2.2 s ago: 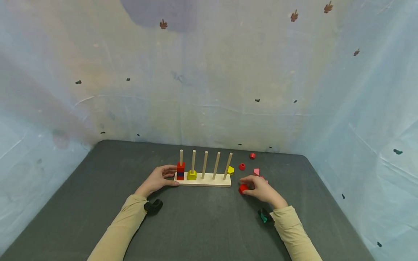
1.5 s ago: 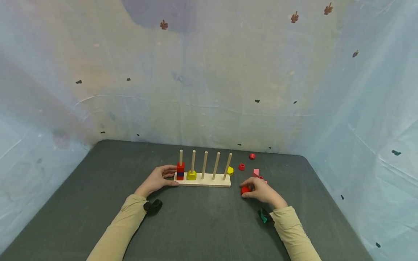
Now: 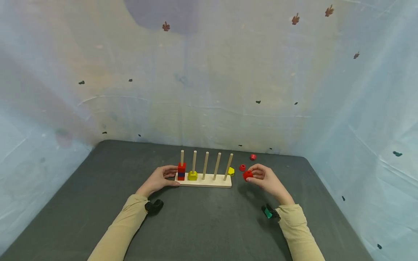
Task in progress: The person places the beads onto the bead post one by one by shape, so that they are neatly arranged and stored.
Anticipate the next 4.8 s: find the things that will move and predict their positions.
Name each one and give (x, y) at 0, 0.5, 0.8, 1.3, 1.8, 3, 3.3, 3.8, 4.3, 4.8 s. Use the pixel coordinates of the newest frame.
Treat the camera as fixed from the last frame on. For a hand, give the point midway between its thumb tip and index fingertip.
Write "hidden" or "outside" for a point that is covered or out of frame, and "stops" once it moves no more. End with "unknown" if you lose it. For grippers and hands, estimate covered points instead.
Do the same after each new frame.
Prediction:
red hexagonal bead: (248, 175) (250, 148) (234, 139) (203, 145) (197, 148) (194, 166) (193, 170) stops
right hand: (245, 176) (247, 147) (231, 140) (198, 145) (191, 149) (191, 166) (192, 169) (194, 169) (204, 174) (225, 169)

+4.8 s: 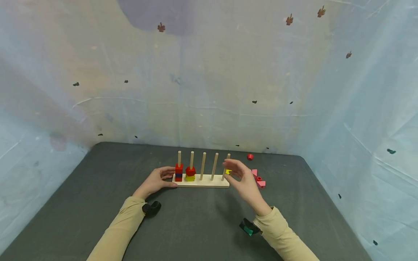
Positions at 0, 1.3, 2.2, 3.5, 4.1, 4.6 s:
yellow hexagonal bead: (229, 172) (228, 171) (231, 174) (234, 176) (238, 158) (228, 145)
right hand: (221, 169) (227, 168) (227, 172) (230, 176) (235, 158) (224, 145)

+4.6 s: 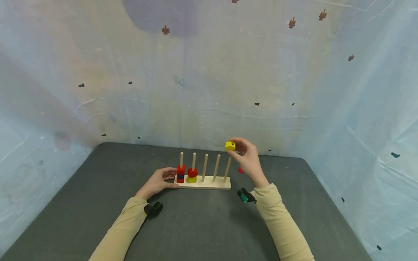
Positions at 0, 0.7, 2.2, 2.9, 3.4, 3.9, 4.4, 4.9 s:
yellow hexagonal bead: (230, 146) (205, 148) (194, 157) (193, 167) stops
right hand: (226, 146) (199, 148) (191, 155) (192, 166) (207, 176) (237, 177) (261, 175) (262, 185)

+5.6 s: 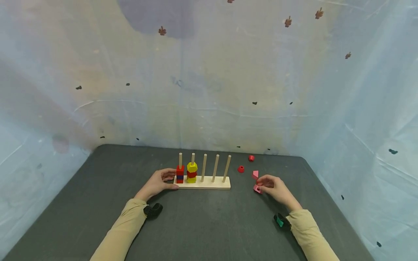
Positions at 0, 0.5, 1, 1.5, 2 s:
pink triangular bead: (257, 188) (258, 189) (257, 184) (250, 163) (233, 146)
right hand: (256, 186) (255, 188) (255, 184) (247, 163) (231, 147)

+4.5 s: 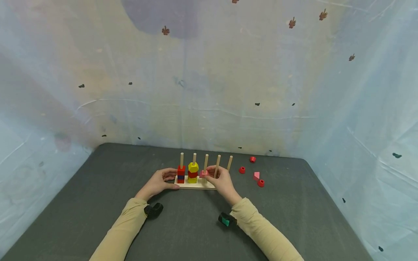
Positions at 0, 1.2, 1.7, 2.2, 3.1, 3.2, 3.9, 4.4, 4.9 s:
pink triangular bead: (257, 175) (257, 175) (257, 175) (257, 175) (258, 177) (259, 177) (257, 181) (255, 162) (230, 147)
right hand: (202, 174) (214, 178) (245, 173) (256, 171) (256, 176) (256, 176) (254, 181) (252, 163) (228, 149)

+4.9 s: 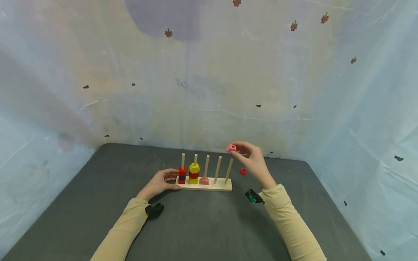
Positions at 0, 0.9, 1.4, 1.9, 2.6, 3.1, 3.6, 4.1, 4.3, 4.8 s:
pink triangular bead: (231, 148) (208, 153) (208, 156) (208, 160) (205, 174) stops
right hand: (229, 150) (205, 154) (205, 156) (206, 162) (204, 175) (206, 176) (226, 183) (254, 179) (258, 182) (261, 187)

